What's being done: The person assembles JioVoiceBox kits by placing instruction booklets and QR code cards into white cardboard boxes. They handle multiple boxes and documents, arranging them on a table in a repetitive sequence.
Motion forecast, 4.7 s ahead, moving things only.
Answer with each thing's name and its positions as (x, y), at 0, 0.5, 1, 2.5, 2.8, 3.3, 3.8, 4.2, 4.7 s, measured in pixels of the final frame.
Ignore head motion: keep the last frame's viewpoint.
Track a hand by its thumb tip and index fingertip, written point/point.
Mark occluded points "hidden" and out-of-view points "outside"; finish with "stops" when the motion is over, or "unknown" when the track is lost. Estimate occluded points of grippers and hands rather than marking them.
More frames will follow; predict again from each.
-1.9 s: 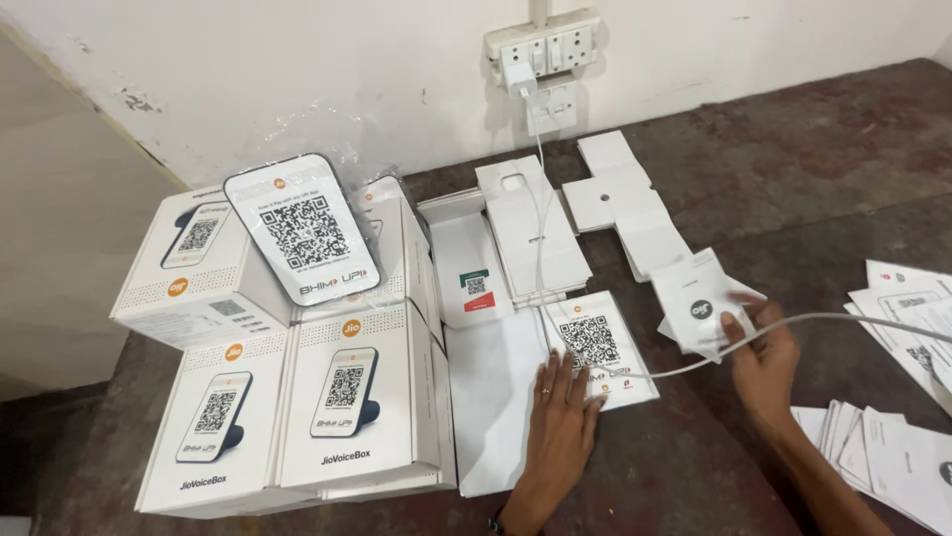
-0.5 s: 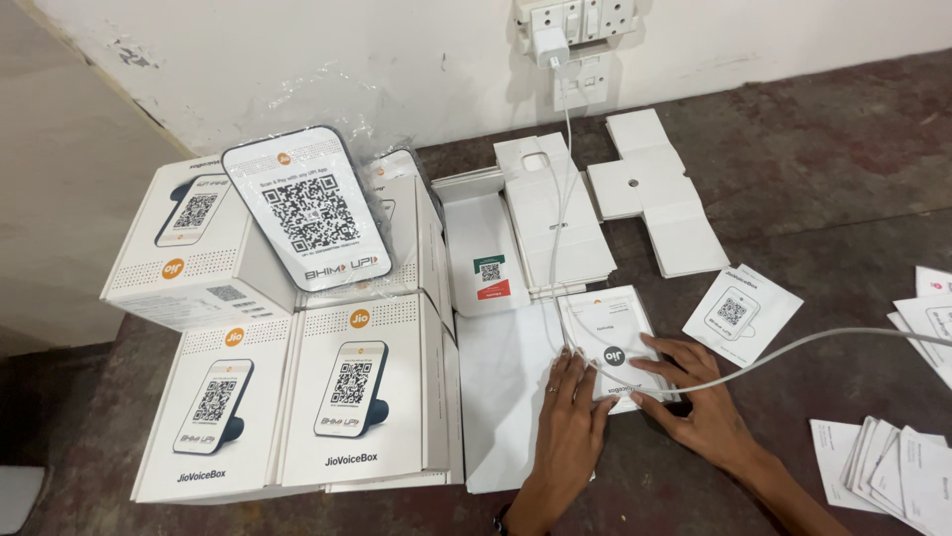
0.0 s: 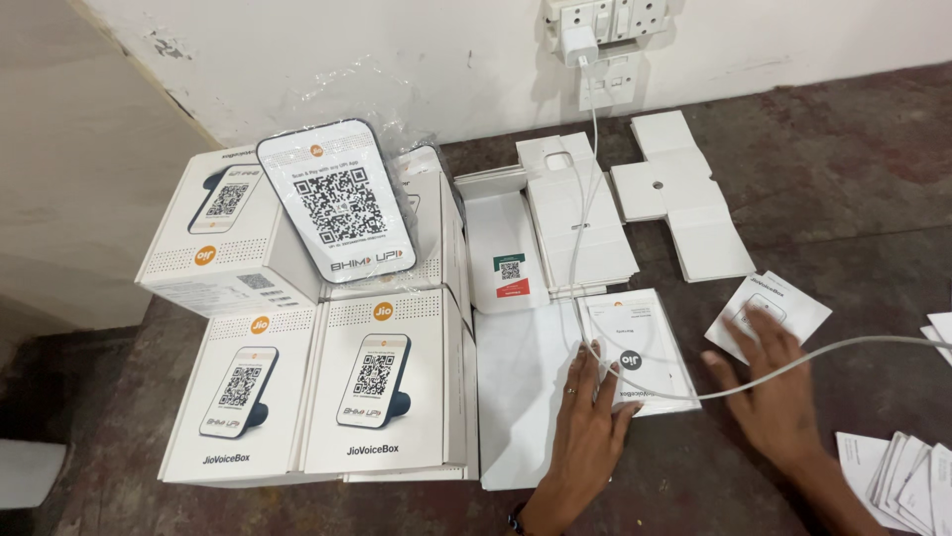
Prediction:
JioVoiceBox booklet with QR device picture: (759, 320) (743, 335) (739, 346) (759, 360) (749, 351) (757, 316) (663, 344) (638, 349) (634, 351)
JioVoiceBox booklet with QR device picture: (800, 305) (800, 305) (800, 305) (757, 316) (775, 319) stops
right hand: (711, 365)/(729, 323) (729, 359)/(742, 342) (706, 379)/(747, 326) (759, 374)/(778, 299) (763, 340)/(783, 305) (787, 339)/(798, 301) (716, 357)/(709, 334) (677, 402)/(666, 344) (672, 412)/(661, 355)

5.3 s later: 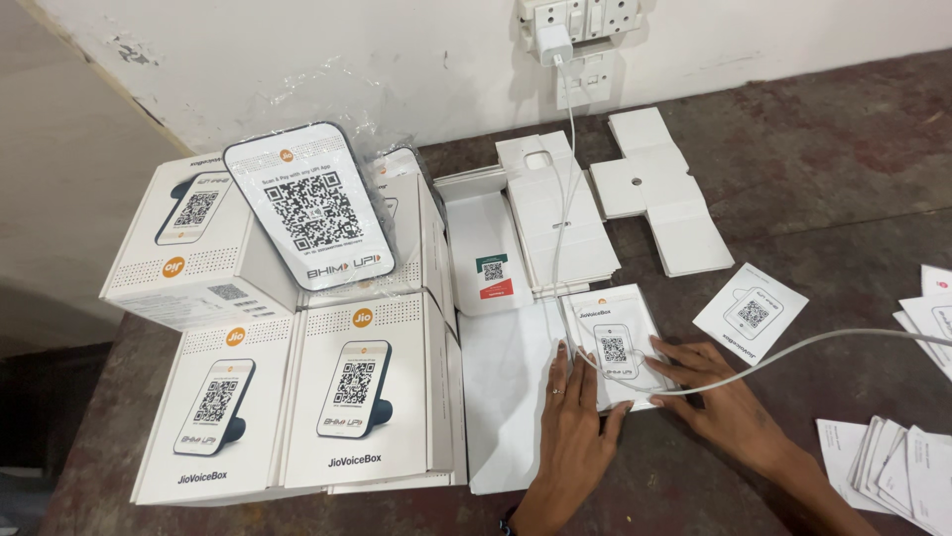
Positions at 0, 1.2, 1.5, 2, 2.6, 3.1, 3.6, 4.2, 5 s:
JioVoiceBox booklet with QR device picture: (750, 313) (750, 313) (757, 313) (744, 348) (740, 347) (737, 328) (644, 352) (629, 347) (623, 344)
right hand: (655, 405)/(644, 356) (661, 396)/(654, 352) (717, 357)/(747, 320) (749, 398)/(742, 372) (742, 381)/(777, 323) (767, 327)/(805, 288) (660, 413)/(651, 328) (655, 404)/(644, 337) (653, 402)/(641, 346)

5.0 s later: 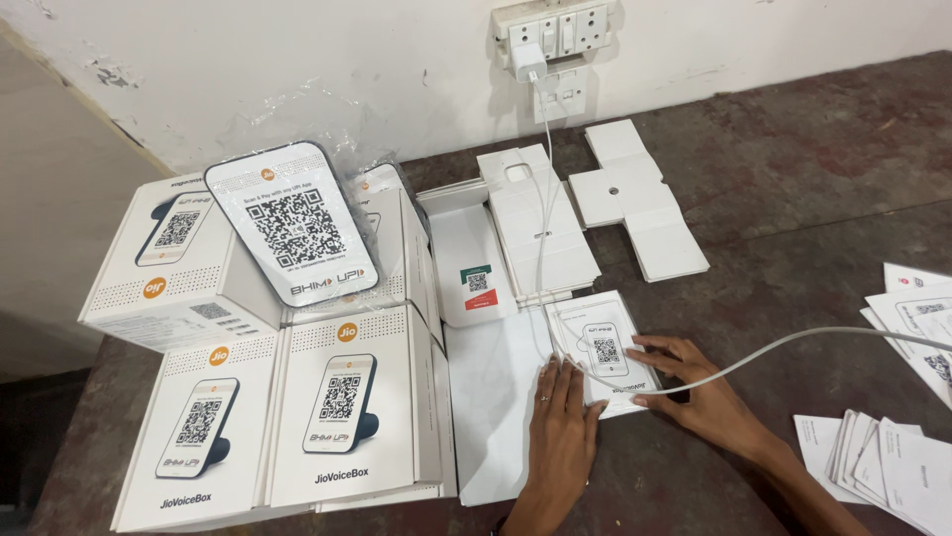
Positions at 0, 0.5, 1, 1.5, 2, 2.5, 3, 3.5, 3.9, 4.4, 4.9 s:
folded white leaflet with printed inside: hidden hidden hidden hidden hidden hidden (725, 341) (728, 385) (693, 410) (632, 417) (550, 430)
left hand: (600, 401)/(574, 371) (598, 402)/(574, 371) (595, 402)/(575, 373) (595, 402)/(574, 372) (594, 401)/(573, 373) (594, 403)/(574, 374) (596, 400)/(575, 371) (596, 400)/(576, 373) (634, 424)/(616, 392) (580, 454)/(571, 408) (527, 476)/(508, 431)
right hand: (637, 406)/(624, 351) (638, 401)/(625, 353) (639, 399)/(624, 355) (729, 364)/(739, 316) (917, 406)/(937, 370) (915, 425)/(908, 393) (717, 367)/(709, 356) (789, 364)/(788, 340) (682, 423)/(680, 391) (610, 522)/(584, 470) (615, 510)/(588, 462)

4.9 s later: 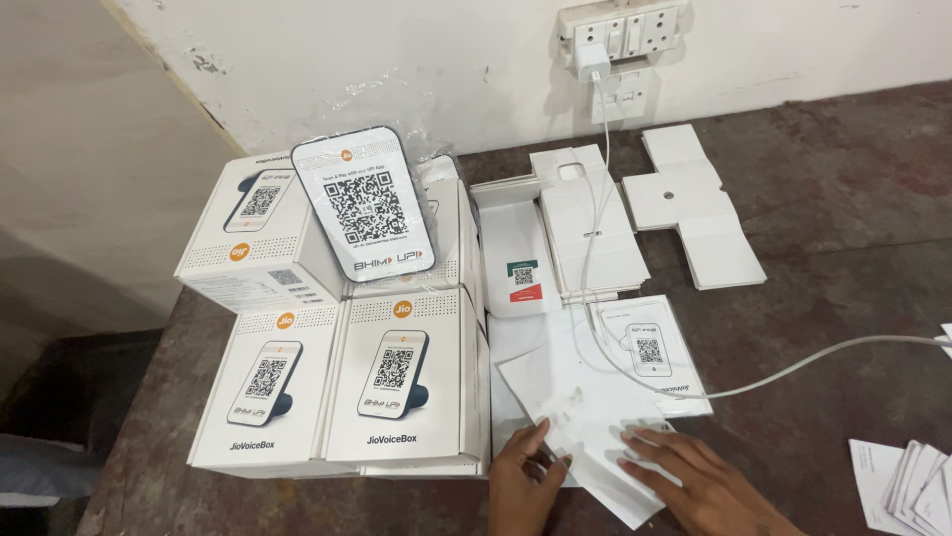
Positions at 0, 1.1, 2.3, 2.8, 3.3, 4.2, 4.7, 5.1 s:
folded white leaflet with printed inside: (588, 424) (553, 397) (555, 395) (555, 395) (555, 395) stops
left hand: (562, 466)/(545, 421) (572, 448)/(542, 411) (587, 469)/(544, 422) (568, 412)/(529, 373) (570, 368)/(528, 334) (681, 514)/(652, 447) (685, 532)/(648, 470) outside/(664, 481)
right hand: (649, 509)/(625, 459) (627, 497)/(599, 466) (638, 494)/(611, 472) (639, 486)/(610, 467) (636, 490)/(608, 469) (918, 501)/outside (774, 475)/(827, 429) (819, 492)/(857, 424)

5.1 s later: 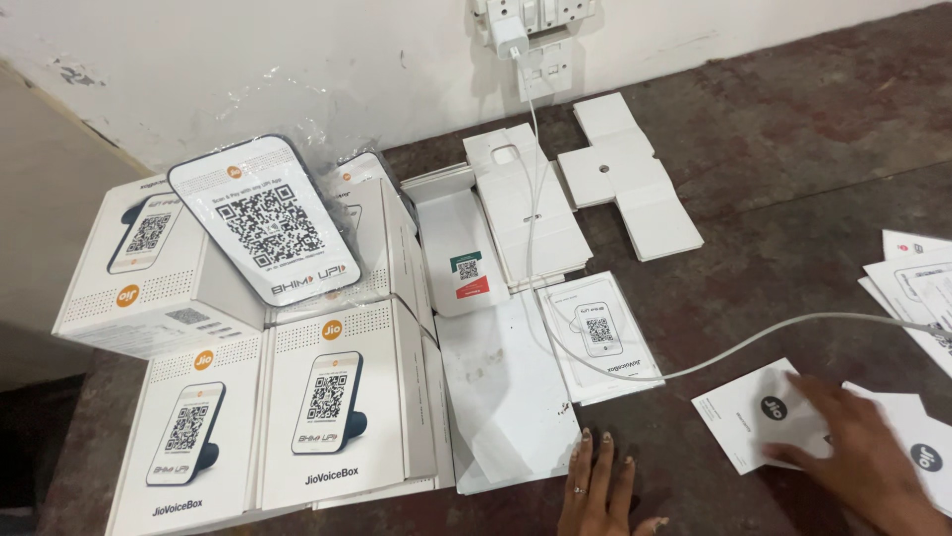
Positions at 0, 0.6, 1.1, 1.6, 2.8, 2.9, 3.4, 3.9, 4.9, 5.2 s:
white booklet with round Jio logo: (762, 412) (761, 409) (768, 401) (761, 416) (596, 365) (594, 364) (596, 355) (596, 341) stops
white booklet with round Jio logo: (831, 445) (831, 445) (831, 445) (831, 445) (831, 445) (831, 445) (831, 445) (831, 445) (830, 414) (771, 380)
left hand: (666, 519)/(624, 462) (703, 513)/(670, 454) (711, 455)/(686, 399) (696, 432)/(695, 428) (570, 354)/(559, 315) (569, 354)/(552, 316) (573, 356)/(550, 321) (574, 354)/(549, 319) (703, 451)/(696, 433) (701, 428)/(675, 390)
right hand: (767, 448)/(796, 377) (792, 428)/(823, 375) (808, 397)/(812, 376) (775, 421)/(780, 379) (651, 426)/(635, 379) (648, 430)/(633, 381) (647, 440)/(633, 386) (645, 442)/(631, 387) (823, 413)/(838, 389) (814, 389)/(808, 377)

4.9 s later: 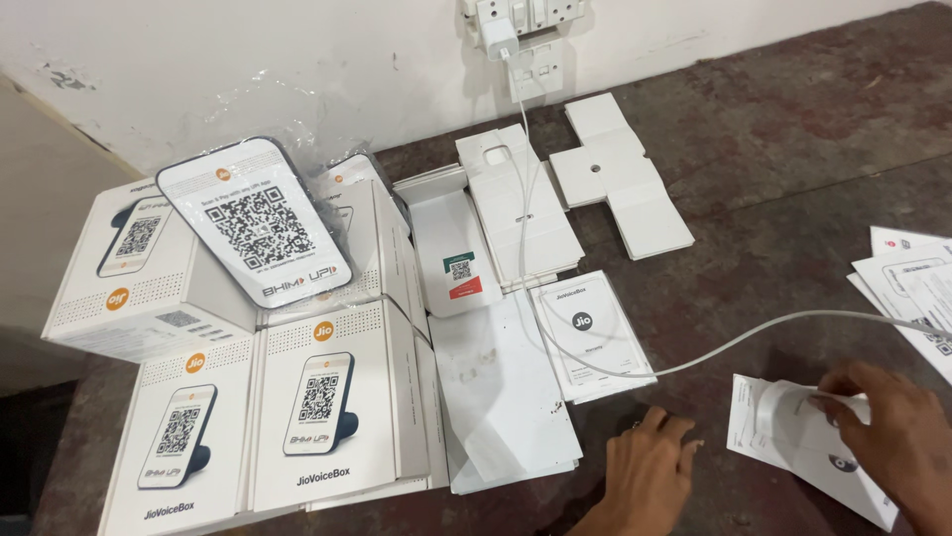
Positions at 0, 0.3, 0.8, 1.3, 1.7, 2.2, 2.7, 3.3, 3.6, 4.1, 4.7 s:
white booklet with round Jio logo: (821, 409) (762, 375) (712, 390) (621, 356) (592, 340) stops
white booklet with round Jio logo: (836, 463) (836, 463) (836, 463) (836, 463) (836, 463) (836, 463) (836, 463) (841, 453) (787, 423) (766, 384) (661, 373)
left hand: (696, 446)/(688, 428) (694, 423)/(668, 386) (680, 402)/(677, 400) (597, 372)/(574, 331) (579, 374)/(566, 339) (579, 377)/(566, 340) (583, 391)/(578, 361) (664, 440)/(669, 424) (666, 441)/(670, 426) (678, 434)/(672, 405) (643, 421)/(634, 371)
right hand: (815, 409)/(829, 385) (805, 384)/(799, 373) (750, 396)/(758, 385) (672, 405)/(658, 366) (633, 382)/(624, 346) (634, 382)/(620, 346) (653, 411)/(640, 356) (823, 473)/(848, 399) (777, 435)/(810, 386) (794, 387)/(809, 369) (683, 397)/(676, 356)

